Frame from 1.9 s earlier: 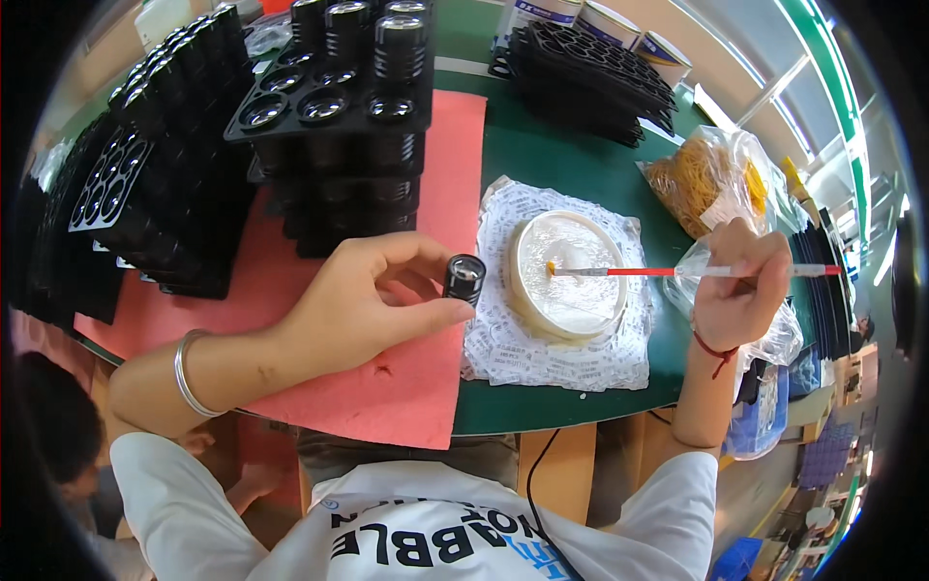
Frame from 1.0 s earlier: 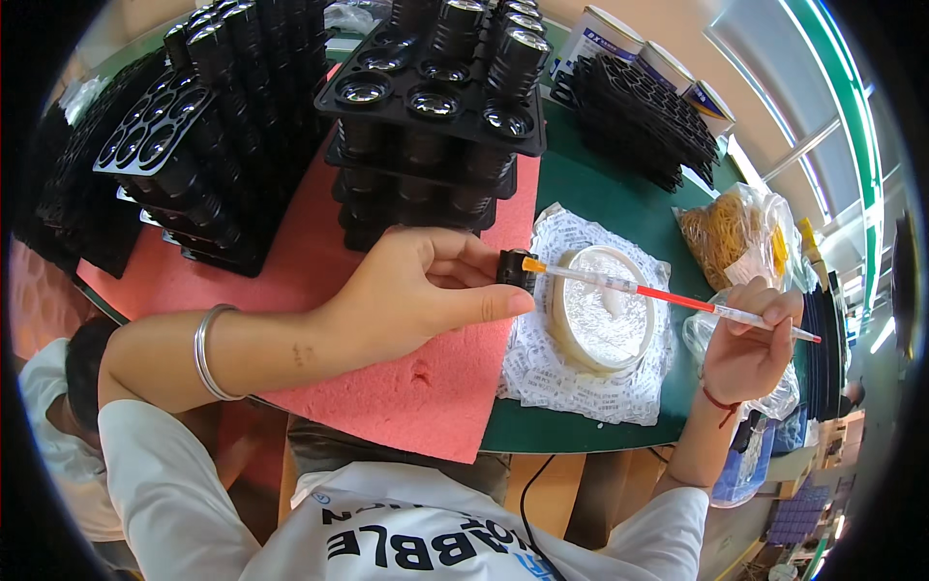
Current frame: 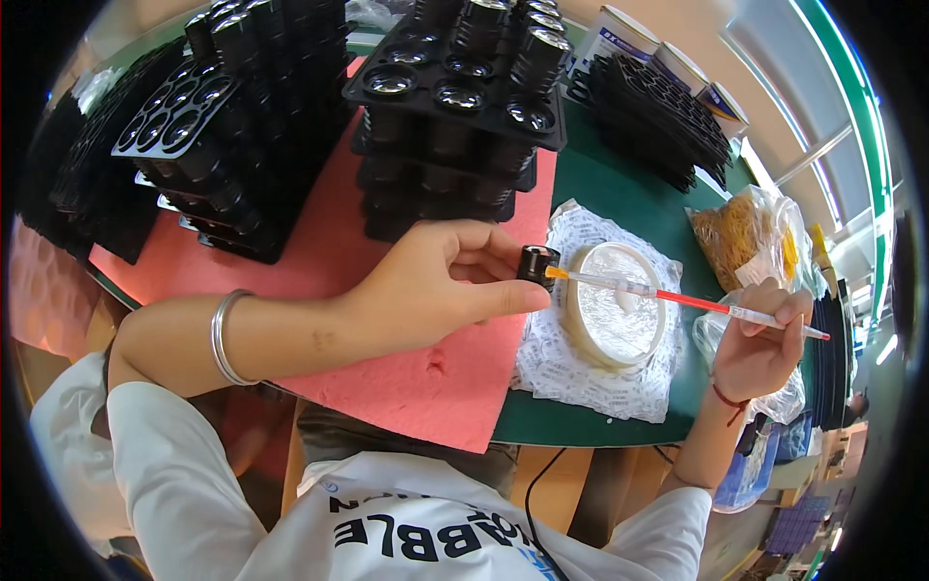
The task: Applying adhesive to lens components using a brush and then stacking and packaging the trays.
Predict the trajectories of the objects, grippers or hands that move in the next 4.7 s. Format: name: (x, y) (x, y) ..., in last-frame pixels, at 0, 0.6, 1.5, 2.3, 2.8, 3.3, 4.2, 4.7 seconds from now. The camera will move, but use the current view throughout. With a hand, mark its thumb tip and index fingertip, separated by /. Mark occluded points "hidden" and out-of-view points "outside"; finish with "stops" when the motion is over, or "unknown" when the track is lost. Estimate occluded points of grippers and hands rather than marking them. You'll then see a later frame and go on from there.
red and white brush: (688, 301) (700, 280) (714, 259) (720, 251) (724, 269) (739, 313) (708, 266) (693, 340)
black lens barrel: (537, 269) (539, 275) (199, 2) (136, 66) hidden hidden hidden hidden
black lens barrel: (480, 25) (480, 25) (480, 25) (480, 25) (477, 23) (536, 404) (520, 298) (520, 297)
left hand: (542, 302)/(531, 277) (534, 300)/(540, 273) (201, 80)/(185, 11) (188, 47)/(161, 35) (467, 45)/(417, 9) (492, 390)/(529, 367) (522, 327)/(523, 298) (527, 329)/(517, 311)
right hand: (804, 315)/(781, 318) (804, 291)/(785, 297) (796, 286)/(779, 284) (798, 282)/(782, 276) (797, 294)/(772, 288) (813, 340)/(780, 331) (799, 268)/(778, 272) (778, 387)/(767, 384)

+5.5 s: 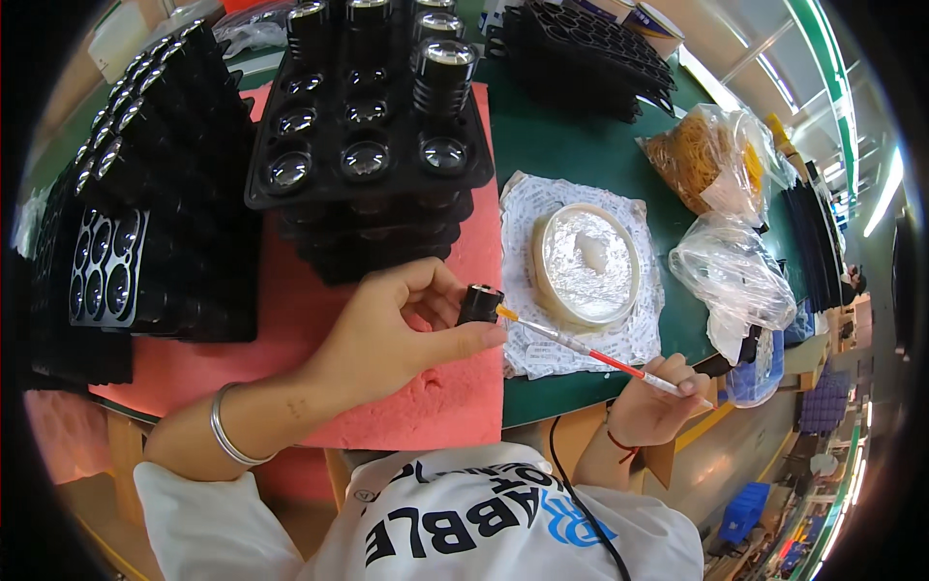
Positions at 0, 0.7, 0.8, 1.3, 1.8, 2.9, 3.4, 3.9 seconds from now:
red and white brush: (604, 359) (592, 370) (592, 369) (596, 357) (607, 353) (617, 339) (618, 340) (614, 349)
black lens barrel: (479, 308) (476, 314) (477, 314) (481, 307) (480, 301) (497, 385) (44, 235) (81, 204)
left hand: (498, 339)/(471, 316) (491, 346)/(464, 320) (490, 346)/(463, 320) (489, 333)/(475, 315) (488, 326)/(470, 309) (490, 408)/(495, 358) (59, 245)/(48, 227) (91, 212)/(86, 210)
right hand: (706, 399)/(684, 391) (702, 409)/(676, 402) (697, 409)/(675, 404) (697, 400)/(675, 394) (699, 395)/(678, 390) (695, 392)/(673, 385) (694, 388)/(673, 384) (689, 390)/(667, 378)

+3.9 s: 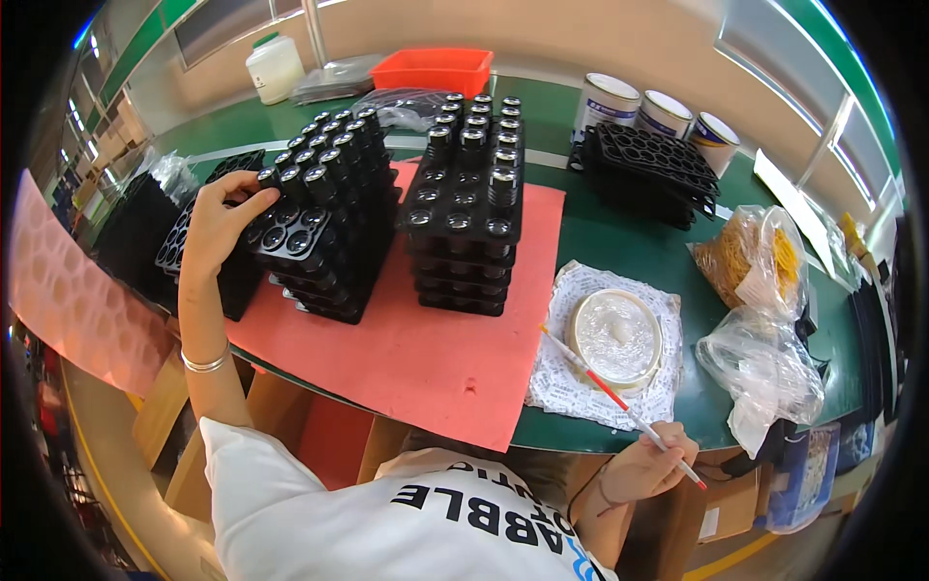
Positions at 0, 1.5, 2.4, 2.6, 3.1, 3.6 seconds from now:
red and white brush: (623, 405) (633, 412) (654, 409) (646, 403) (625, 409) (626, 407)
black lens barrel: (502, 187) (488, 342) (525, 350) (528, 349) stops
left hand: (271, 194)/(264, 190) (504, 339)/(518, 308) (529, 367)/(542, 338) (534, 362)/(535, 342) (539, 360)/(536, 346) (536, 353)/(540, 336)
right hand: (684, 451)/(668, 441) (671, 465)/(659, 447) (702, 466)/(684, 451) (717, 457)/(698, 445) (710, 452)/(690, 444) (703, 452)/(685, 443)

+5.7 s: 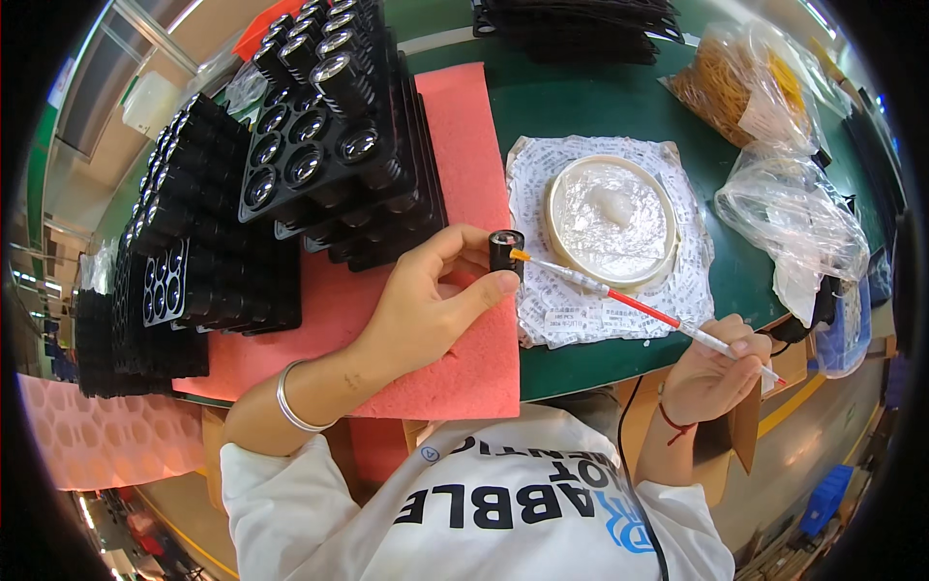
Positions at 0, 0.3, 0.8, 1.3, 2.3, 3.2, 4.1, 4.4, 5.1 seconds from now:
red and white brush: (649, 311) (655, 311) (659, 295) (677, 296) (679, 301) (712, 320) (658, 310) stops
black lens barrel: (507, 254) (513, 259) (522, 347) (152, 261) hidden hidden hidden hidden hidden
black lens barrel: (343, 84) (343, 84) (343, 84) (343, 84) (343, 84) (495, 298) (498, 277) (495, 273) (491, 267)
left hand: (512, 280)/(506, 258) (509, 287)/(512, 246) (501, 358)/(516, 316) (166, 281)/(141, 264) (320, 143)/(254, 136) (492, 328)/(486, 290) (496, 309)/(490, 280) (493, 302)/(494, 277) (493, 295)/(489, 271)
right hand: (761, 360)/(735, 352) (765, 362)/(739, 351) (765, 358)/(739, 343) (765, 354)/(737, 341) (761, 356)/(736, 341) (779, 407)/(758, 372) (768, 354)/(742, 352) (764, 359)/(738, 352) (767, 363)/(741, 357)

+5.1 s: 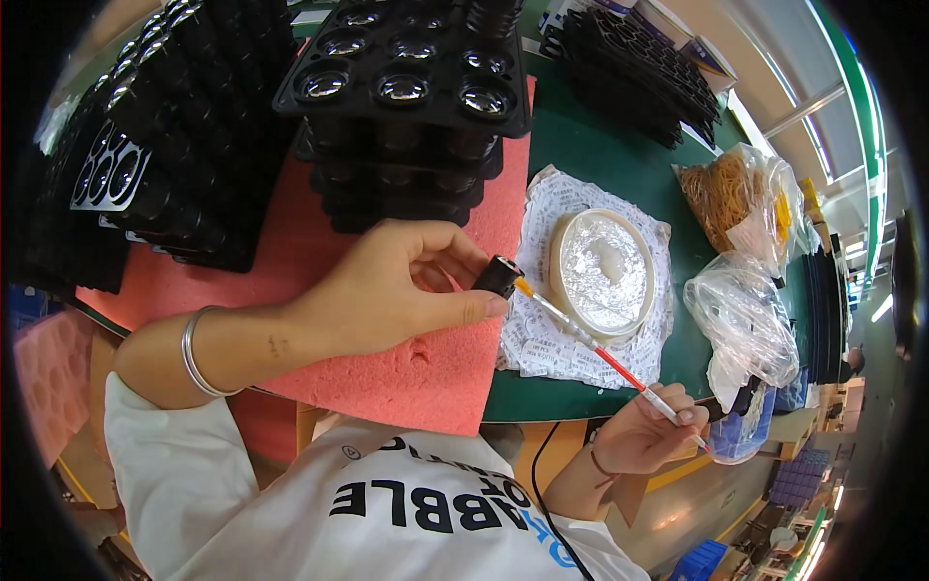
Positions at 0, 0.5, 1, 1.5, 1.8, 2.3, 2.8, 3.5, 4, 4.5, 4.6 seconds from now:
black lens barrel: (496, 280) (500, 284) (501, 285) (173, 361) (95, 121) (100, 148) (101, 144) (103, 133) hidden hidden hidden
left hand: (499, 310)/(492, 283) (495, 305)/(500, 276) (494, 309)/(499, 284) (234, 316)/(125, 237) (92, 142)/(75, 133) (115, 144)/(94, 129) (113, 141)/(93, 134) (120, 140)/(96, 134) outside outside outside
right hand: (702, 430)/(680, 421) (690, 429)/(670, 424) (684, 432)/(669, 426) (686, 429)/(666, 415) (687, 430)/(666, 412) (690, 421)/(670, 406) (689, 418)/(669, 404) (689, 418)/(668, 405) (685, 423)/(662, 410) stops

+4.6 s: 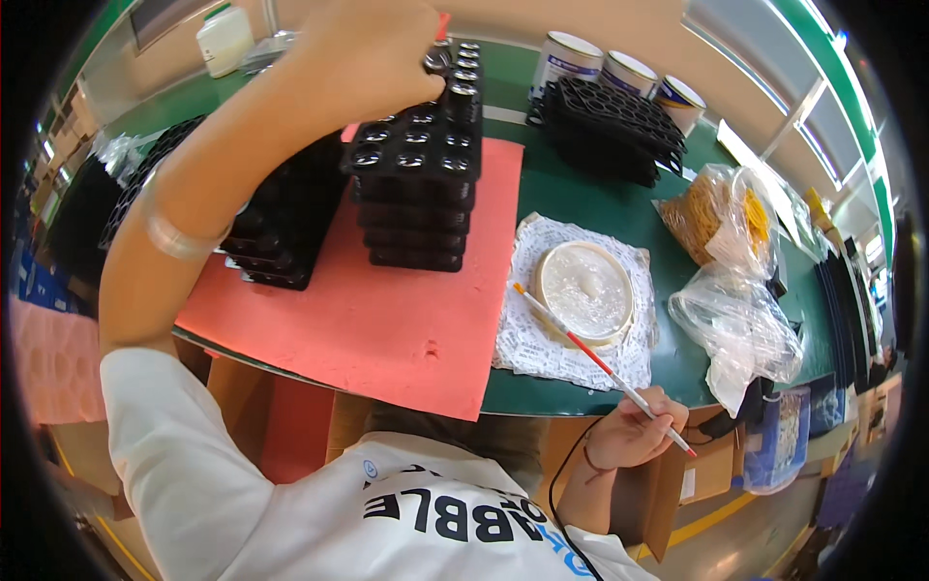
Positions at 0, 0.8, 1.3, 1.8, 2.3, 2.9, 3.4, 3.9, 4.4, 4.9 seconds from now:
red and white brush: (605, 369) (640, 361) (646, 365) (595, 385) (603, 380) (590, 382) (603, 364) (640, 367) (624, 368) (591, 371)
black lens barrel: (434, 62) (467, 323) (471, 312) (476, 315) (478, 316) (467, 302) (475, 297) (464, 300) (475, 302) (469, 298)
left hand: (436, 84)/(414, 54) (453, 351)/(474, 318) (464, 332)/(471, 314) (470, 335)/(474, 321) (467, 326)/(482, 313) (470, 323)/(458, 302) (468, 315)/(470, 302) (458, 321)/(467, 297) (467, 322)/(473, 302) (467, 326)/(454, 301)
right hand: (674, 422)/(653, 407) (691, 429)/(679, 403) (714, 430)/(700, 426) (687, 428)/(664, 419) (685, 433)/(668, 426) (683, 427)/(662, 421) (683, 428)/(664, 425) (694, 437)/(676, 420) (704, 424)/(688, 415) (683, 416)/(661, 412)

